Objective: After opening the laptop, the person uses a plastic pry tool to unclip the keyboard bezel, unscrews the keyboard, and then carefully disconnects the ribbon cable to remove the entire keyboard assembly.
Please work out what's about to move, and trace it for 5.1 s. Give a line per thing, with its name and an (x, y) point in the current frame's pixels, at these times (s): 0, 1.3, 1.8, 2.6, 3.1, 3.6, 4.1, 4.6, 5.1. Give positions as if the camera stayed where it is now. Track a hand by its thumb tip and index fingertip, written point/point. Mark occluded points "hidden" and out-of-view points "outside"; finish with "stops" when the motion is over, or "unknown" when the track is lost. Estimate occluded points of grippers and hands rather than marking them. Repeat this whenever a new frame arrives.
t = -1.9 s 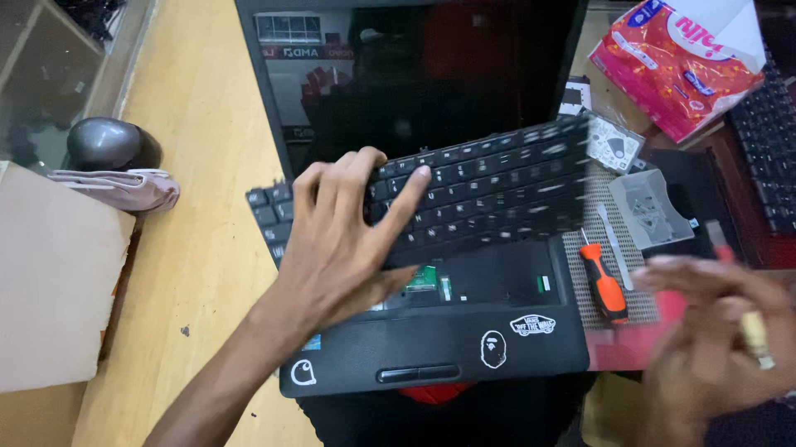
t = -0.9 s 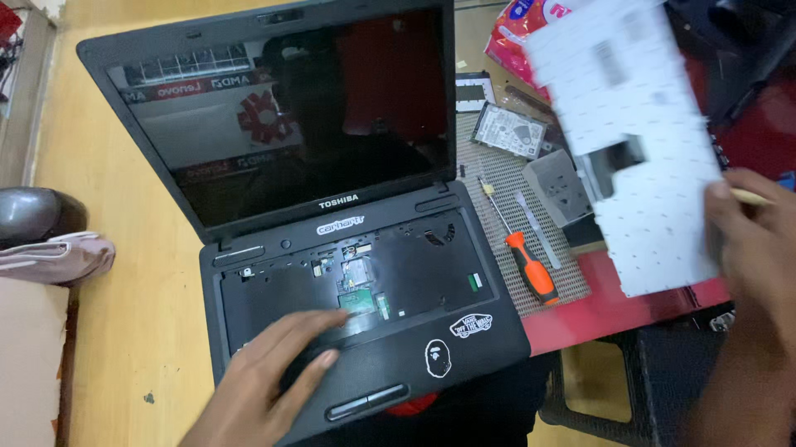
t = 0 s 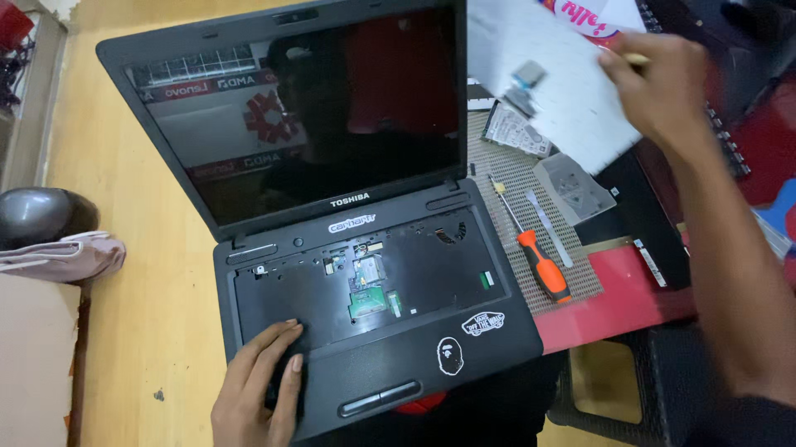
orange and black screwdriver: (536, 256) (536, 256) (536, 256) (569, 238) (540, 210) (368, 205) (321, 246) (309, 231) (309, 222)
small yellow and red pointed tool: (636, 58) (490, 22) (541, 205) (534, 221) stops
left hand: (296, 358)/(300, 331) (296, 361)/(299, 330) (304, 363)/(304, 333) (305, 366)/(306, 333) (345, 370)/(313, 300) (349, 367)/(320, 300) (343, 367)/(317, 304) (255, 258)/(276, 244) (262, 262)/(283, 251)
right hand: (598, 57)/(606, 63) (492, 38)/(495, 44) (533, 228)/(550, 206) (575, 244)/(584, 227) (533, 198)/(573, 166) (364, 212)/(364, 174) (306, 250)/(328, 228) (305, 221)/(282, 216) (327, 224)/(285, 218)

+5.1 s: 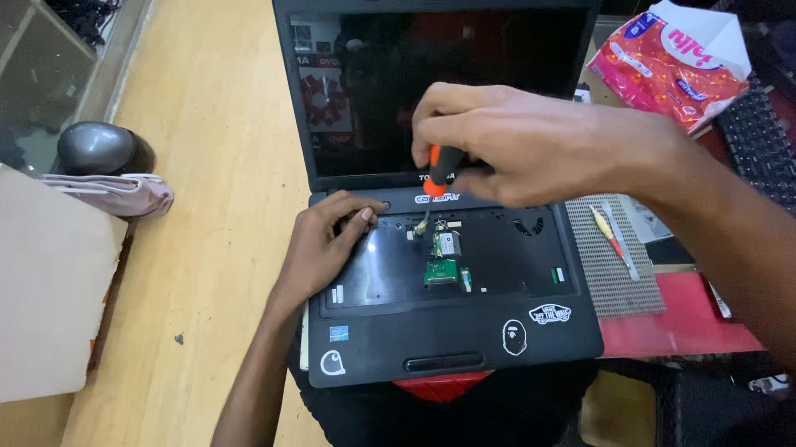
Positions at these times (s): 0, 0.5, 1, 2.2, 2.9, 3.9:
orange and black screwdriver: (439, 176) (442, 177) (442, 180) (458, 194) (516, 159) (383, 169)
left hand: (369, 210)/(386, 206) (403, 208)/(422, 191) (453, 218)/(447, 211) (454, 227)/(449, 224) (431, 228)/(439, 229) (336, 226)/(311, 180)
right hand: (464, 179)/(426, 167) (457, 186)/(416, 163) (449, 182)/(448, 167) (455, 173)/(463, 161) (500, 144)/(516, 111) (384, 182)/(367, 159)

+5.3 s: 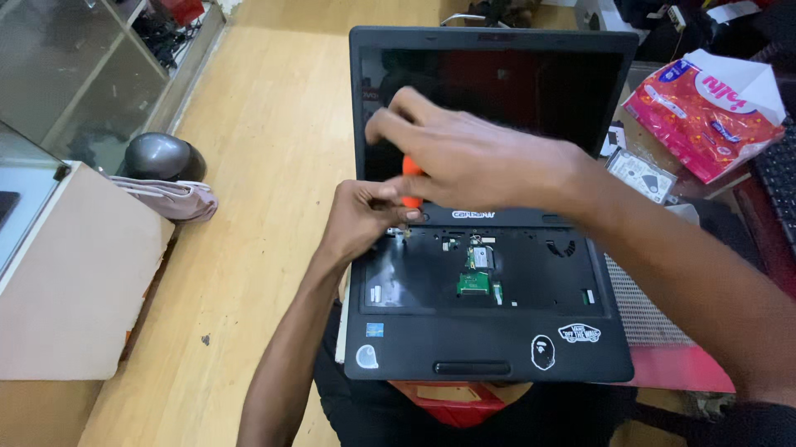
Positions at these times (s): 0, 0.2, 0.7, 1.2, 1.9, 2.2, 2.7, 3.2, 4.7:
orange and black screwdriver: (412, 186) (414, 178) (405, 184) (420, 184) (412, 184) (417, 179) (397, 186) (475, 170) (659, 205)
left hand: (424, 214)/(421, 211) (428, 211)/(402, 210) (428, 220)/(413, 228) (431, 219)/(426, 226) (431, 219)/(414, 230) (429, 220)/(411, 230) (427, 222)/(408, 229) (411, 234)/(422, 213) (322, 350)/(303, 340)
right hand: (389, 191)/(375, 148) (422, 145)/(416, 113) (465, 147)/(466, 192) (434, 151)/(442, 134) (494, 125)/(478, 157) (467, 158)/(460, 192) (490, 138)/(495, 176) (459, 158)/(462, 136) (689, 172)/(700, 179)

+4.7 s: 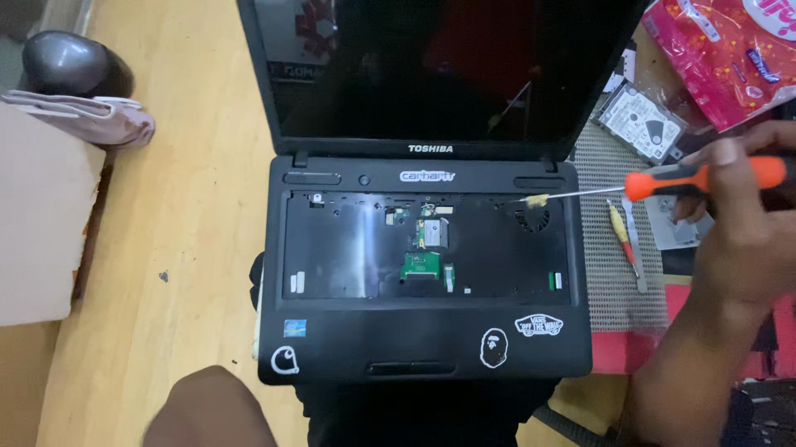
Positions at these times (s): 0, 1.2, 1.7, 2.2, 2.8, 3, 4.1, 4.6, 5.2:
orange and black screwdriver: (672, 183) hidden hidden (695, 254) (704, 222) (725, 214) (610, 283) (603, 271) (594, 277)
left hand: outside (394, 356)/(406, 328) (388, 352)/(403, 323) (392, 332)/(407, 300) (426, 374)/(404, 295) (437, 369)/(414, 291) (420, 389)/(410, 298) (418, 389)/(410, 295) (412, 362)/(409, 297)

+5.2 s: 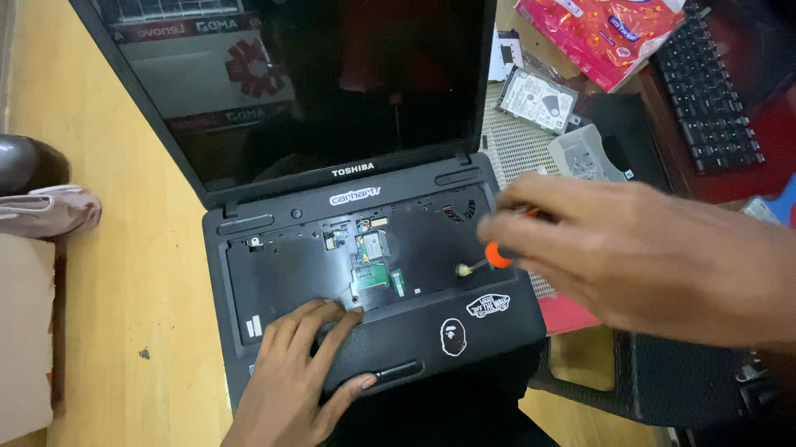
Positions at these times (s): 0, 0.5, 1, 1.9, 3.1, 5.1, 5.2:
orange and black screwdriver: (500, 253) (506, 253) (510, 245) (513, 245) (506, 229) (735, 228) (738, 231)
left hand: (374, 374)/(360, 313) (366, 368)/(360, 313) (369, 337)/(380, 308) (510, 292)/(506, 284) (508, 292)/(499, 283) (590, 172)/(611, 173) (595, 169)/(607, 176)
right hand: (545, 282)/(488, 232) (542, 271)/(492, 235) (532, 291)/(485, 232) (569, 280)/(579, 268) (657, 282)/(602, 295) (778, 250)/(793, 259) outside

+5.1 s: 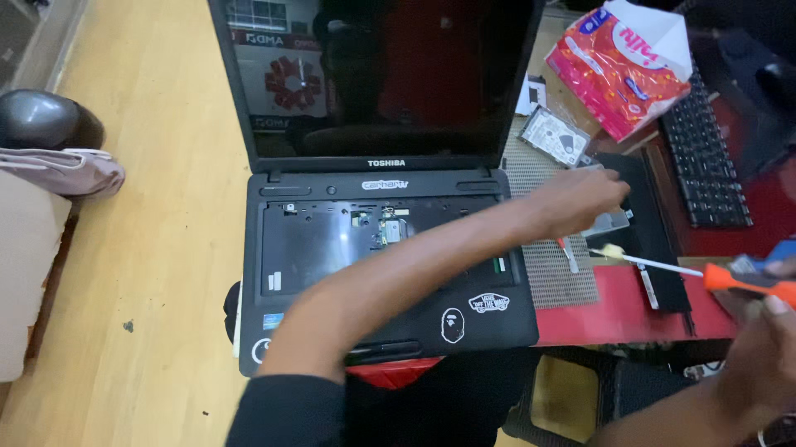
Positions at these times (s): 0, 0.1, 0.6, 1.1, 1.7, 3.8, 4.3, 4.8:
orange and black screwdriver: (721, 278) (724, 281) (621, 269) (541, 252) stops
left hand: (592, 199)/(610, 202) (597, 198)/(607, 205) (381, 217)/(390, 201) (298, 361)/(255, 286) (222, 334)/(217, 278) (237, 148)/(228, 163) (247, 194)/(233, 171) (266, 204)/(270, 163)
right hand: (758, 299)/(770, 308) (777, 306)/(775, 308) (618, 284)/(651, 317) (538, 255)/(552, 274) (454, 332)/(467, 280) unknown

